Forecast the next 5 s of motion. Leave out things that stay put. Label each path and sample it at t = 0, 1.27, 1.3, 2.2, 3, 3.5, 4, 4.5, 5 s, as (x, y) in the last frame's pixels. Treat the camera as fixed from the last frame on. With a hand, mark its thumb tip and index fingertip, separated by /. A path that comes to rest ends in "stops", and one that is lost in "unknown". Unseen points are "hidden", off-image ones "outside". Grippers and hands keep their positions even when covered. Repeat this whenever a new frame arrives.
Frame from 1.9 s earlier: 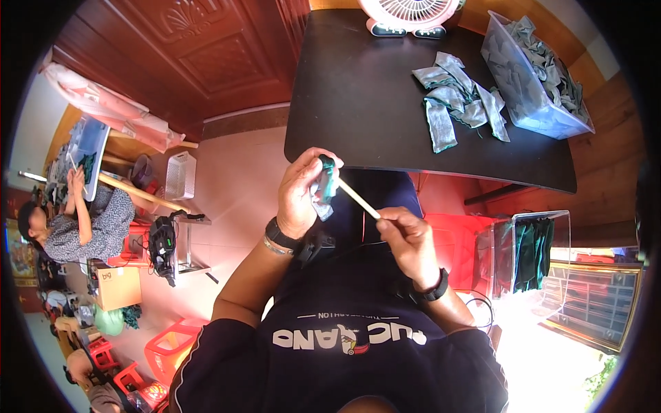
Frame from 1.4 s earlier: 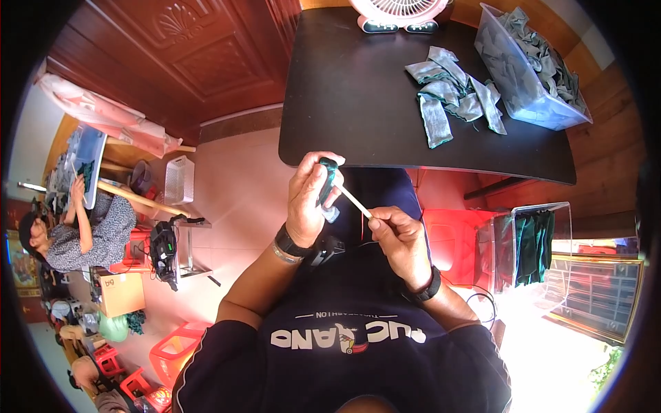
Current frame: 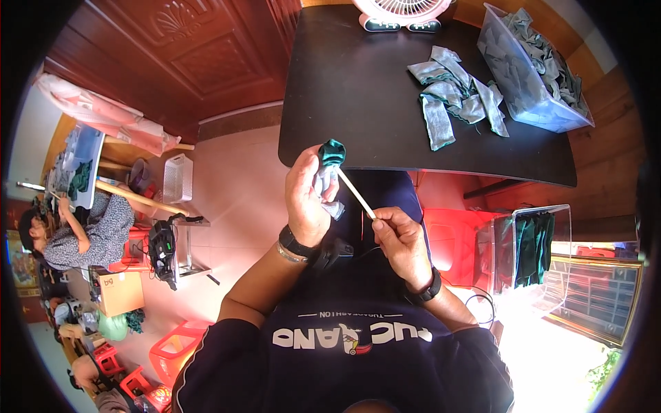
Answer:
green and gray velvet fabric tube: (329, 170) (349, 172) (355, 178) (364, 185) (341, 183) (309, 176) (314, 168) (321, 173) (353, 175)
wooden chopstick: (362, 203) (371, 201) (373, 202) (377, 206) (364, 202) (358, 211) (359, 208) (357, 211) (368, 205)
left hand: (309, 157)/(330, 151) (351, 177)/(361, 171) (358, 182)/(368, 177) (349, 171)/(363, 155) (317, 153)/(341, 166) (275, 143)/(301, 159) (298, 156)/(324, 155) (313, 164)/(334, 159) (347, 176)/(372, 168)
right hand: (375, 223)/(371, 220) (378, 213)/(372, 213) (379, 212)/(373, 212) (384, 212)/(375, 211) (375, 216)/(369, 214) (377, 227)/(372, 223) (375, 225)/(372, 222) (372, 225)/(367, 223) (375, 216)/(370, 216)

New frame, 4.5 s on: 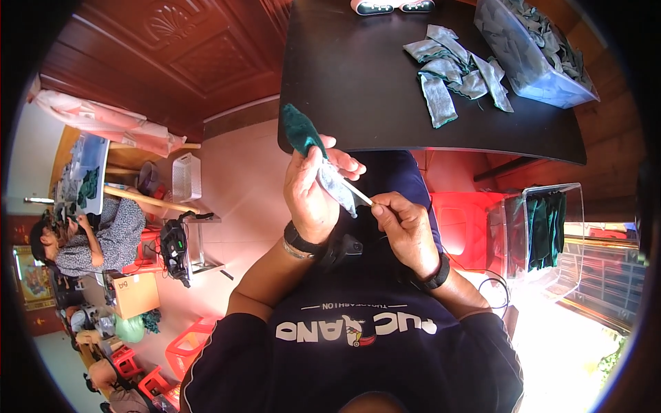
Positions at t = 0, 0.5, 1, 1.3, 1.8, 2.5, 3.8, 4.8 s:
green and gray velvet fabric tube: (319, 158) (352, 157) (306, 146) (315, 156) (318, 157) (335, 154) (331, 150) (326, 164)
left hand: (310, 149)/(332, 143) (346, 158)/(372, 150) (286, 130)/(317, 138) (298, 138)/(328, 154) (301, 141)/(330, 153) (326, 157)/(349, 155) (325, 164)/(325, 163) (317, 177)/(325, 156)

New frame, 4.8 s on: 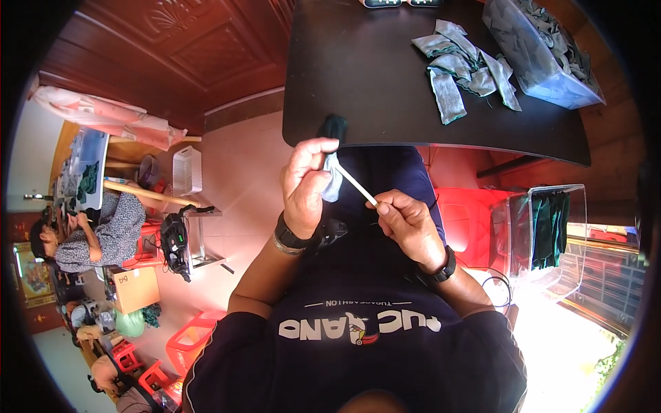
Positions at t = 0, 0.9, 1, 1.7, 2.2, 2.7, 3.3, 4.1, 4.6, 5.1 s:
green and gray velvet fabric tube: (333, 159) (352, 172) (349, 186) (346, 190) (354, 169) (357, 175) (362, 160) (331, 171) (351, 164) (355, 167)
wooden chopstick: (367, 195) (368, 156) (361, 169) (359, 169) (367, 162) (376, 164) (372, 155) (353, 164) (372, 171) (364, 161)
left hand: (324, 172)/(332, 151) (341, 189)/(339, 157) (328, 178)/(328, 156) (333, 184)/(337, 189) (336, 176)/(342, 173) (346, 188)/(353, 187) (327, 172)/(333, 171) (323, 183)/(328, 183) (341, 169)/(345, 169) (351, 171)/(350, 171)
right hand: (380, 205)/(371, 210) (361, 186)/(363, 184) (361, 193)/(361, 190) (363, 191)/(364, 183) (354, 191)/(360, 190) (363, 186)/(368, 193) (355, 185)/(362, 191) (353, 190)/(350, 191) (370, 196)/(374, 186) (362, 181)/(363, 182)

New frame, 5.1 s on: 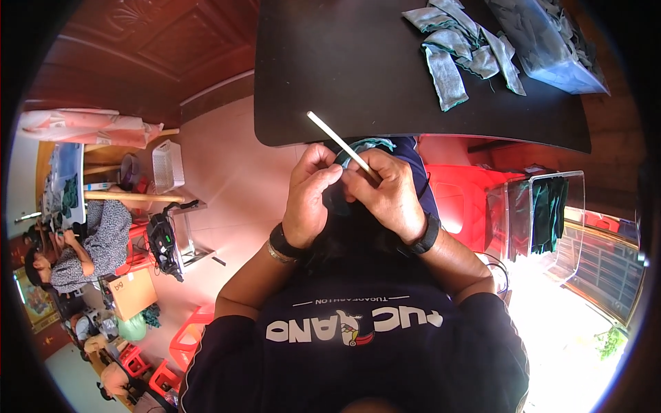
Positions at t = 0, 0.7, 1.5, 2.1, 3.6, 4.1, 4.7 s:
green and gray velvet fabric tube: (342, 160) (339, 162) (336, 174) (341, 173) (325, 186) (347, 186) (394, 165)
wooden chopstick: (351, 153) (349, 161) (350, 170) (354, 175) (388, 199) (355, 199) (394, 201)
left hand: (337, 166)/(336, 166) (332, 170)/(328, 169) (322, 181)/(328, 177) (334, 190)/(329, 183) (312, 179)/(320, 181) (330, 175)/(339, 185) (400, 169)/(396, 164)
right hand: (350, 176)/(352, 177) (346, 182)/(352, 179) (343, 195)/(348, 191) (347, 193)/(348, 197) (381, 198)/(372, 190) (362, 200)/(352, 202) (407, 192)/(404, 180)

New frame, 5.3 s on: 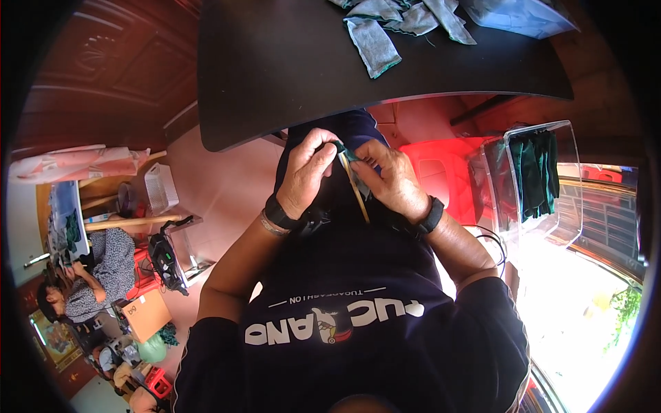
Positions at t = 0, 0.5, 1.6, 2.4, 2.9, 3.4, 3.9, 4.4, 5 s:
green and gray velvet fabric tube: (347, 155) (349, 164) (253, 161) (268, 165) (264, 158) (321, 163) (258, 144) (288, 161) (326, 155)
wooden chopstick: (353, 184) (355, 187) (316, 179) (319, 179) (318, 171) (301, 154) (329, 160) (331, 172) (339, 186)
left hand: (332, 146)/(337, 145) (340, 155)/(343, 158) (234, 158)/(245, 148) (248, 158)/(262, 158) (248, 157)/(255, 152) (318, 158)/(315, 155) (236, 152)/(257, 131) (274, 150)/(283, 152) (337, 161)/(332, 154)
right hand: (358, 167)/(360, 160) (350, 150)/(351, 146) (374, 196)/(366, 188) (373, 194)/(364, 189) (365, 187)/(357, 184) (347, 178)/(341, 195) (387, 183)/(372, 174) (371, 186)/(358, 178) (358, 194)/(357, 192)

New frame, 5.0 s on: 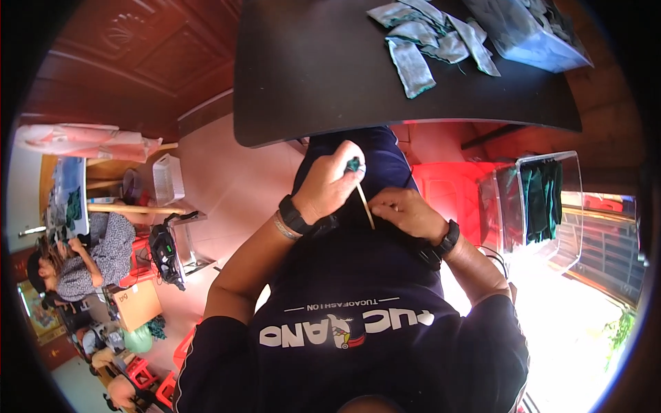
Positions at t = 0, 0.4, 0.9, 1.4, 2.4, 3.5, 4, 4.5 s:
green and gray velvet fabric tube: (353, 164) (355, 162) (347, 169) (342, 163) (280, 167) (285, 167) (298, 172) (297, 182)
wooden chopstick: (362, 196) (366, 196) (364, 199) (357, 195) (338, 188) (351, 182) (347, 186) (350, 190)
left hand: (363, 171)/(359, 164) (362, 170)/(358, 153) (348, 173)/(350, 160) (342, 176)/(348, 160) (252, 156)/(279, 153) (268, 157)/(293, 155) (296, 167)/(311, 172) (285, 158)/(307, 172)
right hand: (377, 206)/(375, 205) (363, 164)/(371, 163) (359, 174)/(362, 179) (361, 215)/(365, 215) (374, 208)/(363, 191) (385, 203)/(375, 190) (379, 202)/(369, 191) (382, 208)/(371, 199)

